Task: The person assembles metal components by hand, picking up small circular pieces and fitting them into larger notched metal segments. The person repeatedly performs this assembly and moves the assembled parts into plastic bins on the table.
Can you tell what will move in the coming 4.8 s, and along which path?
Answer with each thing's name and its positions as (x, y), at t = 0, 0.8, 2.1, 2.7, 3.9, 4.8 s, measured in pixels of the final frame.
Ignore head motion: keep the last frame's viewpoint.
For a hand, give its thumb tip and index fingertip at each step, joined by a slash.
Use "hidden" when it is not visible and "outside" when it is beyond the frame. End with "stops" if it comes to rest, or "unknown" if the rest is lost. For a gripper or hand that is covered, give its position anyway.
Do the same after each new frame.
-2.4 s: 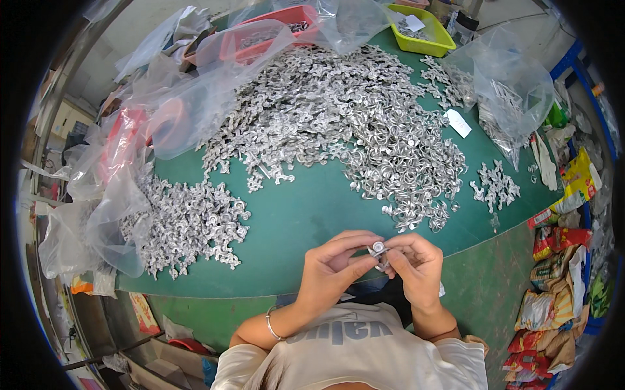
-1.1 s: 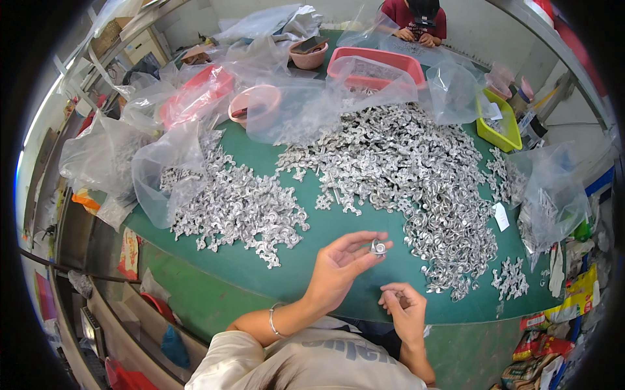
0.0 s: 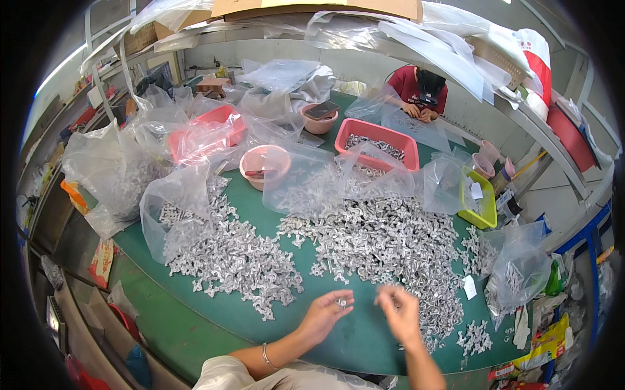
round silver metal ring piece: (343, 302) (326, 300) (334, 301) (338, 302) (351, 299) (369, 312)
small clear plastic bag: (447, 183) (447, 183) (447, 183) (448, 185) (426, 201) (445, 191)
left hand: (343, 307)/(350, 294) (327, 302)/(334, 294) (337, 302)/(342, 293) (338, 304)/(343, 295) (352, 298)/(356, 291) (370, 312)/(376, 305)
right hand: (383, 296)/(379, 293) (371, 162)/(377, 164) (390, 219)/(384, 217) (456, 188)/(451, 185) (418, 193)/(418, 193) (481, 234)/(475, 229)

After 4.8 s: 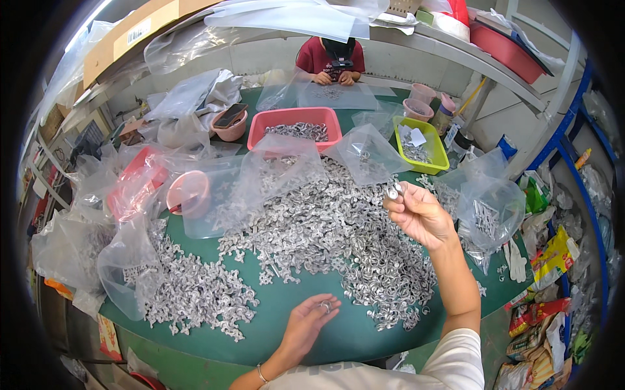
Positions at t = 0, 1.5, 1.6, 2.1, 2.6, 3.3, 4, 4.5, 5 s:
round silver metal ring piece: (394, 191) hidden hidden (374, 333) (372, 345) (355, 331) (338, 327) stops
left hand: (325, 307)/(330, 297) (360, 263)/(363, 248) (354, 296)/(358, 281) (373, 344)/(380, 324) (370, 352)/(378, 335) (358, 338)/(360, 324) (350, 330)/(353, 323) (352, 333)/(355, 318) (356, 331)/(356, 329)
right hand: (409, 194)/(401, 191) (394, 294)/(399, 288) (394, 294)/(397, 289) (378, 334)/(382, 331) (378, 347)/(383, 341) (380, 314)/(383, 308) (391, 304)/(392, 301) (379, 323)/(379, 319) (383, 328)/(381, 318)

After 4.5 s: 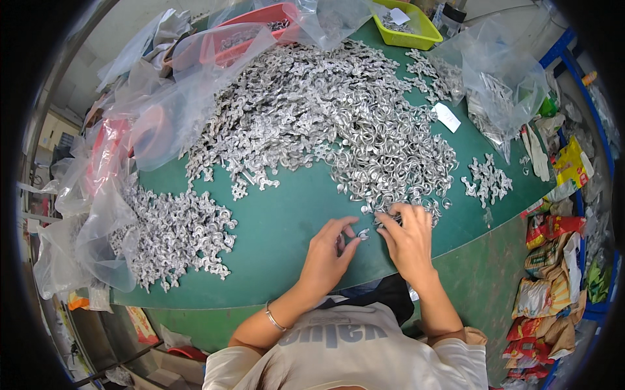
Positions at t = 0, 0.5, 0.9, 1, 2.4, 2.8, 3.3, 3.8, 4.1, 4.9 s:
round silver metal ring piece: (341, 244) (339, 242) hidden hidden (341, 256) (338, 252) (334, 246) (337, 259) (337, 259) (337, 266)
round silver metal ring piece: (363, 234) (366, 239) (366, 251) (366, 254) hidden hidden hidden hidden hidden hidden
round silver metal ring piece: hidden hidden hidden hidden hidden hidden (372, 232) (374, 248) (372, 251) (380, 259)
left hand: (357, 243)/(357, 221) (361, 240)/(362, 236) (361, 249)/(370, 257) (363, 251)/(371, 261) (347, 239)/(357, 242) (344, 258)/(353, 236) (359, 249)/(358, 227) (368, 266)/(367, 241) (370, 270)/(366, 243) (366, 270)/(367, 255)
right hand: (390, 225)/(389, 218) (396, 231)/(391, 216) (374, 257)/(373, 245) (373, 258)/(375, 248) (386, 183)/(388, 177) (392, 187)/(393, 177) (380, 237)/(380, 226) (378, 254)/(383, 246) (377, 255)/(380, 249) (382, 256)/(375, 247)

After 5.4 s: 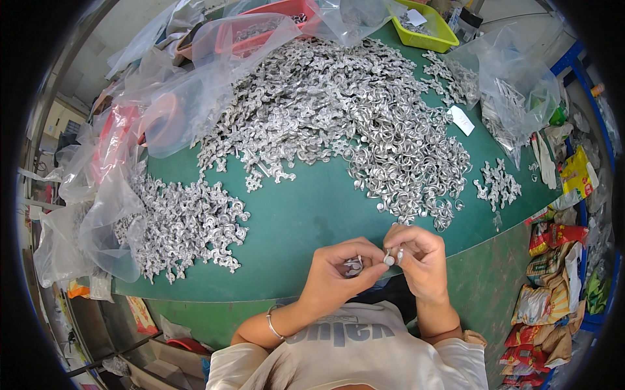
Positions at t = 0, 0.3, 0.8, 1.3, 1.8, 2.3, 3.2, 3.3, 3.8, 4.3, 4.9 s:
round silver metal ring piece: (353, 265) (354, 266) (348, 256) hidden hidden hidden (353, 262) (356, 262) (357, 271) (360, 273) (361, 276)
round silver metal ring piece: (392, 259) (390, 260) (375, 255) (321, 211) (339, 219) (372, 238) (392, 243) (395, 245) (399, 256) (403, 260) (404, 263)
small bunch of silver ring pieces: hidden hidden hidden hidden (402, 212) (394, 242) (410, 249) (410, 248) (426, 260) (430, 265) (430, 267)
left hand: (383, 269)/(385, 261) (381, 270)/(384, 263) (368, 257)/(370, 256) (319, 217)/(319, 219) (332, 224)/(332, 226) (363, 246)/(368, 245) (383, 254)/(386, 251) (386, 256)/(389, 253) (390, 265)/(394, 262) (393, 272)/(398, 265) (394, 273)/(399, 267)
right hand: (393, 252)/(387, 244) (390, 254)/(386, 246) (380, 253)/(380, 242) (398, 184)/(404, 175) (397, 222)/(403, 217) (384, 254)/(391, 242) (396, 262)/(407, 255) (397, 262)/(410, 256) (409, 271)/(438, 249) (409, 275)/(441, 261) (409, 278)/(442, 263)

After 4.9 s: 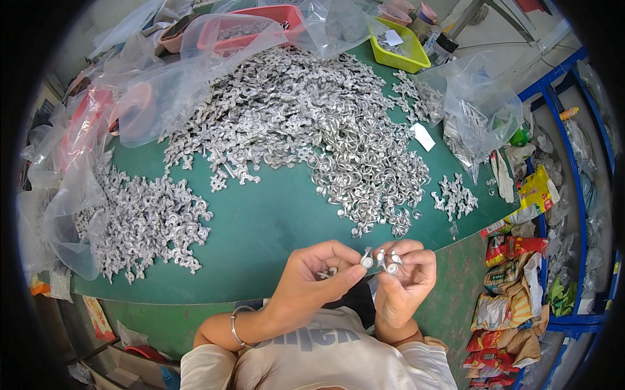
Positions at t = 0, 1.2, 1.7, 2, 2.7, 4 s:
round silver metal ring piece: (327, 273) (327, 274) (330, 274) (319, 264) hidden (312, 250)
round silver metal ring piece: (368, 260) (366, 262) (370, 263) (359, 249) (304, 216) (303, 217)
small bunch of silver ring pieces: (393, 265) (386, 273) (386, 273) (390, 262) (353, 230) (351, 248)
left hand: (359, 270)/(363, 265) (357, 272)/(359, 266) (361, 274)/(363, 268) (350, 262)/(352, 257) (298, 222)/(294, 215) (326, 261)/(333, 230)
right hand: (372, 275)/(404, 261) (384, 281)/(384, 255) (382, 284)/(385, 255) (385, 272)/(385, 248) (358, 234)/(353, 218) (356, 246)/(356, 249)

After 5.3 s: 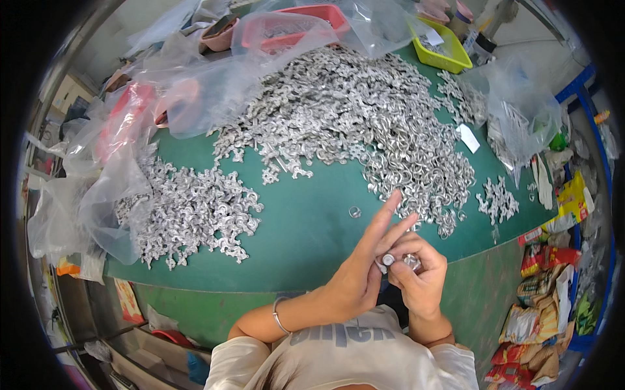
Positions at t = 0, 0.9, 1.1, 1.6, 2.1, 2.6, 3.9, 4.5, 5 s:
small bunch of silver ring pieces: (410, 261) (315, 53) (305, 34) (304, 42) hidden hidden hidden (216, 108) hidden
large clear plastic bag: (213, 93) (213, 93) (213, 93) (213, 93) (215, 86) (229, 72) (241, 77) (217, 82) (220, 80)
left hand: (372, 266)/(391, 204) (302, 226)/(305, 208) (302, 221)/(304, 203) (240, 198)/(235, 172) (201, 121)/(201, 113) (207, 78)/(202, 72) (194, 73)/(189, 69) (194, 79)/(190, 77) (198, 76)/(195, 73)
right hand: (390, 263)/(391, 254) (313, 44)/(305, 49) (301, 24)/(299, 30) (294, 29)/(297, 31) (289, 26)/(290, 25) (246, 79)/(244, 80) (233, 75)/(234, 74) (218, 95)/(222, 95) (224, 83)/(227, 76)

